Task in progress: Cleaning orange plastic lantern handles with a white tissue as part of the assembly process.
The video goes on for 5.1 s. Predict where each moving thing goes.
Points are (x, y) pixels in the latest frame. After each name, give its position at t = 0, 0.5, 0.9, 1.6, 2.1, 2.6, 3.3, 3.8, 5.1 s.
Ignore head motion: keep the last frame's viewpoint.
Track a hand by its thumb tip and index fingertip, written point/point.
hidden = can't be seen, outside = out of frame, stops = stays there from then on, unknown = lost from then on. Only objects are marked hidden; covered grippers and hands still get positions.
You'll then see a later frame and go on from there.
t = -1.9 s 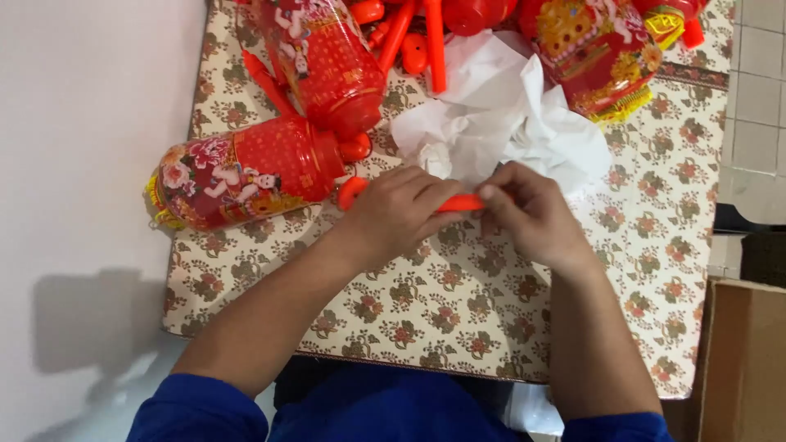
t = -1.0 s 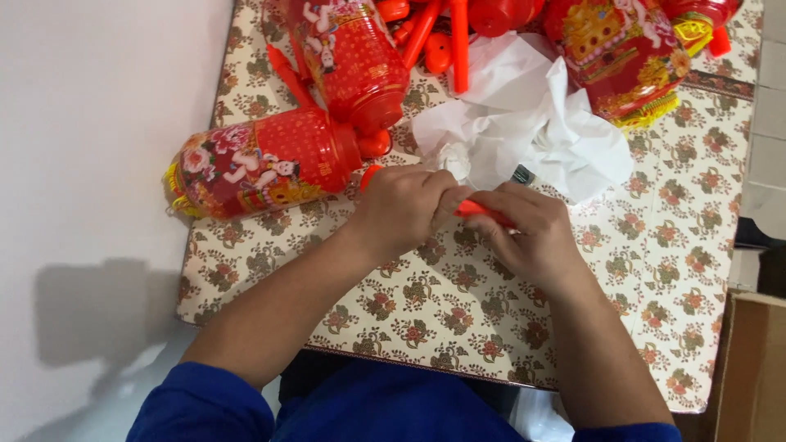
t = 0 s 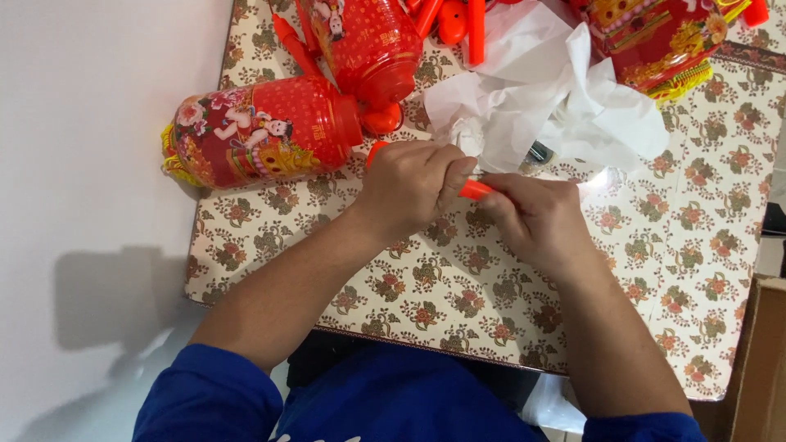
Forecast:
orange plastic handle tube: (483, 192) (488, 186) (488, 179) (554, 184) (487, 225) (483, 221) (498, 249) (488, 212) (490, 224)
round orange lantern lid: (378, 153) (379, 142) (376, 141) (387, 140) stops
left hand: (471, 161)/(455, 170) (469, 152)/(455, 161) (461, 139)/(447, 161) (470, 159)/(471, 159) (521, 238)/(521, 195) (508, 237)/(517, 188) (502, 239)/(519, 211) (488, 219)/(525, 189) (489, 212)/(523, 199)
right hand: (472, 201)/(478, 175) (468, 191)/(480, 163) (481, 181)/(488, 167) (550, 172)/(547, 158) (479, 233)/(486, 203) (469, 239)/(480, 203) (514, 227)/(468, 222) (496, 226)/(462, 230) (495, 231)/(470, 240)

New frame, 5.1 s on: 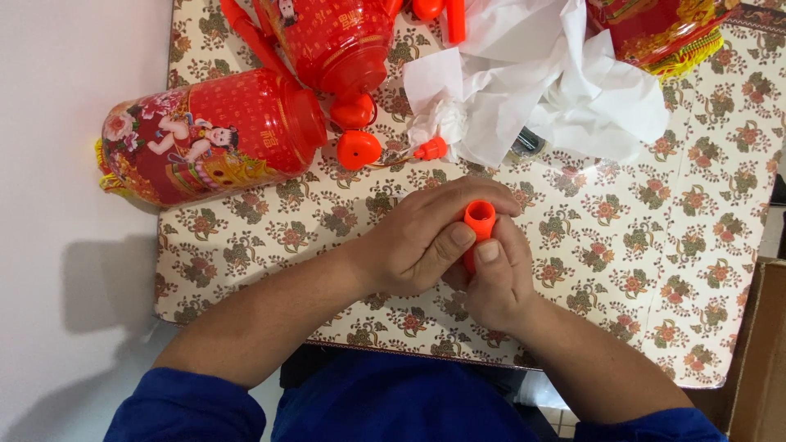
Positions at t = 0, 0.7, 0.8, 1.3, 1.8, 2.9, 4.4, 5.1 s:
orange plastic handle tube: (476, 236) (475, 236) (475, 236) (550, 166) (537, 180) (460, 188) (468, 184) (463, 189)
small orange handle cap: (431, 150) (431, 150) (431, 150) (431, 150) (446, 127) (410, 174) (396, 177) (382, 194)
red printed lantern with yellow tassel: (214, 138) (214, 138) (214, 138) (214, 138) (221, 140) (239, 148) (224, 181) (213, 188)
left hand: (474, 228)/(513, 207) (472, 229)/(510, 209) (472, 229)/(509, 209) (446, 172)/(440, 128) (449, 148)/(453, 111) (460, 193)/(459, 169) (465, 199)/(479, 161) (462, 201)/(479, 158)
right hand: (483, 242)/(457, 249) (488, 244)/(450, 254) (488, 241)/(449, 248) (575, 160)/(518, 188) (576, 177)/(503, 146) (465, 228)/(447, 198) (502, 219)/(456, 174) (500, 217)/(455, 174)

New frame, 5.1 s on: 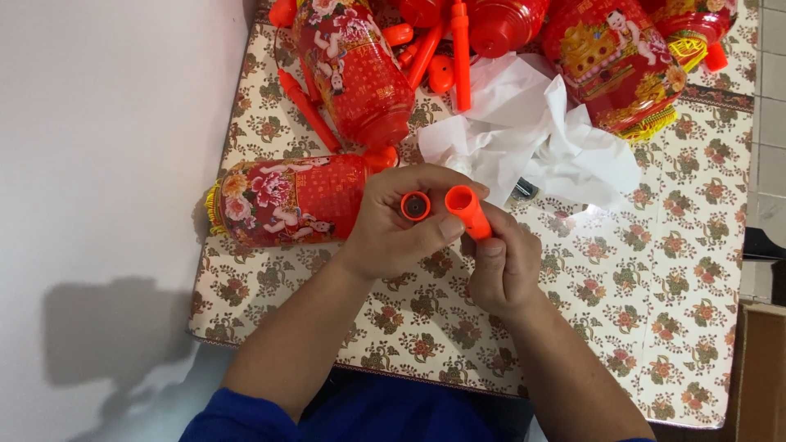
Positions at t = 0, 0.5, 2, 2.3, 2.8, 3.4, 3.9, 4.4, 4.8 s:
orange plastic handle tube: (470, 216) (470, 217) (469, 218) (463, 220) (499, 224) (486, 251) (478, 232) (478, 237) (472, 230)
small orange handle cap: (415, 206) (413, 206) (425, 211) (421, 210) (437, 215) (431, 217) (427, 220) (425, 223) (421, 222)
red printed lantern with yellow tassel: (295, 199) (292, 200) (303, 209) (301, 209) (310, 194) (318, 195) (314, 192) (315, 197) (314, 189)
left hand: (470, 220)/(483, 189) (458, 211)/(479, 186) (461, 224)/(484, 201) (463, 234)/(483, 210) (475, 210)/(498, 188) (476, 226)/(507, 208) (474, 230)/(490, 211) (479, 242)/(498, 217) (478, 242)/(498, 216)
right hand: (500, 241)/(463, 208) (504, 237)/(465, 207) (482, 240)/(466, 208) (478, 236)/(457, 209) (506, 242)/(470, 233) (514, 253)/(459, 283) (484, 254)/(459, 243) (492, 259)/(480, 223) (487, 254)/(471, 224)

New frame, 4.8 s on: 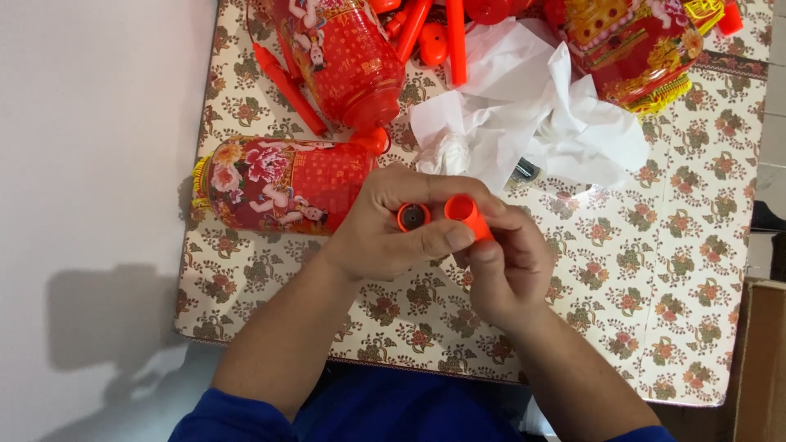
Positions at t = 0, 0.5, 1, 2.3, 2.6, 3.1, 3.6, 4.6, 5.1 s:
orange plastic handle tube: (470, 222) (470, 222) (494, 194) (503, 206) (503, 209) (495, 207) (498, 217) stops
small orange handle cap: (413, 217) (410, 216) (436, 194) (448, 193) (447, 199) (442, 198) (436, 203) stops
red printed lantern with yellow tassel: (287, 185) (285, 184) (287, 187) (250, 175) (250, 175) (249, 171) stops
left hand: (478, 238)/(499, 208) (484, 244)/(505, 202) (480, 228)/(501, 152) (470, 216)/(476, 186) (467, 214)/(477, 191) (460, 211)/(458, 206) (454, 224)/(456, 216) (455, 222)/(453, 215) (458, 219)/(458, 219)
right hand: (487, 247)/(468, 213) (507, 243)/(473, 212) (502, 211)/(502, 183) (491, 210)/(481, 183) (478, 219)/(482, 190) (478, 209)/(478, 193) (473, 229)/(488, 207) (469, 232)/(485, 200) (481, 214)/(483, 206)

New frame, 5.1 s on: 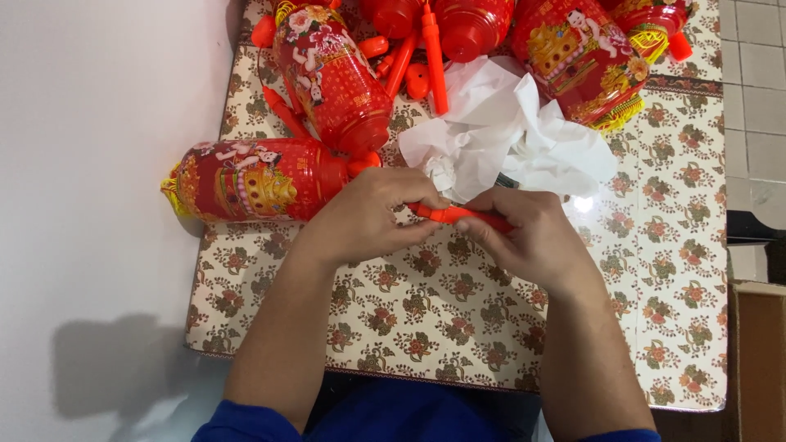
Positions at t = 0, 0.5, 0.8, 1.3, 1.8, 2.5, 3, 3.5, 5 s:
orange plastic handle tube: (479, 220) (476, 220) (475, 217) (476, 207) (447, 124) (453, 108) (489, 153) (479, 178) (444, 196)
small orange handle cap: (425, 211) (424, 212) (425, 208) (419, 200) (380, 175) (420, 160) (428, 196) (423, 206) hidden
round orange lantern lid: hidden hidden hidden (379, 204) (370, 225) hidden hidden hidden hidden
red printed lantern with yellow tassel: (258, 180) (257, 177) (262, 180) (267, 177) (252, 176) (269, 167) (274, 175) stops
small white tissue wad: (438, 172) (438, 172) (438, 172) (438, 172) (432, 182) (503, 166) (462, 176) (493, 175) (475, 188)
left hand: (441, 222)/(440, 221) (439, 224)/(435, 222) (437, 222)/(434, 218) (433, 212)/(436, 195) (397, 175)/(384, 157) (426, 174)/(431, 128) (450, 198)/(457, 174) (442, 213)/(455, 191) (429, 180)/(450, 186)
right hand: (463, 219)/(466, 213) (449, 239)/(465, 213) (444, 238)/(457, 209) (465, 214)/(467, 198) (413, 208)/(416, 183) (505, 175)/(524, 156) (471, 190)/(472, 178) (492, 181)/(502, 175) (475, 191)/(480, 182)

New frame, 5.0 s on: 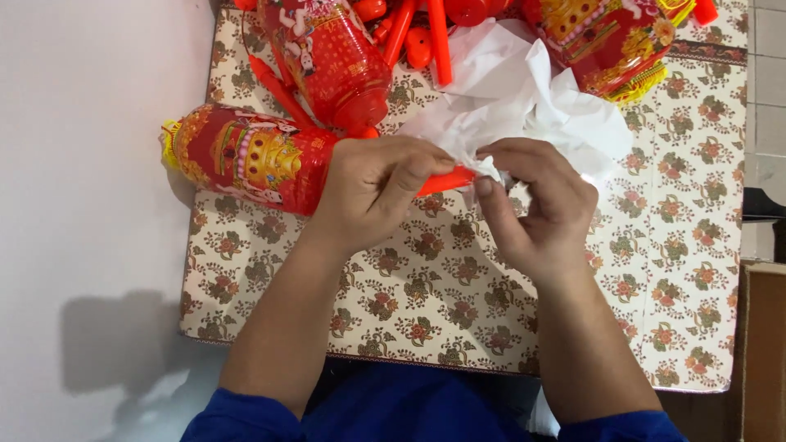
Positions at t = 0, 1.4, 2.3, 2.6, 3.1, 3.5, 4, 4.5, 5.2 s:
orange plastic handle tube: (450, 179) (388, 202) (406, 224) (410, 220) (407, 221) (413, 226) (404, 220) (402, 209) (411, 226)
small orange handle cap: hidden (367, 136) (407, 163) (404, 155) (396, 161) (403, 163) (382, 162) (402, 141) (409, 157)
red printed lantern with yellow tassel: (258, 158) (227, 158) (265, 173) (263, 173) (265, 173) (261, 176) (258, 176) (250, 177) (261, 176)
small white tissue wad: (484, 171) (408, 257) (402, 239) (414, 215) (419, 206) (425, 192) (410, 210) (411, 215) (428, 195)
left hand: (432, 162)/(456, 168) (331, 101)/(393, 158) (366, 121)/(464, 160) (372, 122)/(448, 149) (379, 125)/(448, 159) (383, 125)/(456, 164) (369, 142)/(413, 162) (366, 120)/(429, 149) (385, 136)/(446, 175)
right hand: (482, 173)/(489, 163) (428, 246)/(416, 235) (418, 244)/(409, 236) (440, 213)/(427, 213) (414, 212)/(419, 209) (431, 199)/(431, 208) (415, 229)/(413, 232) (419, 225)/(418, 230) (433, 206)/(436, 204)

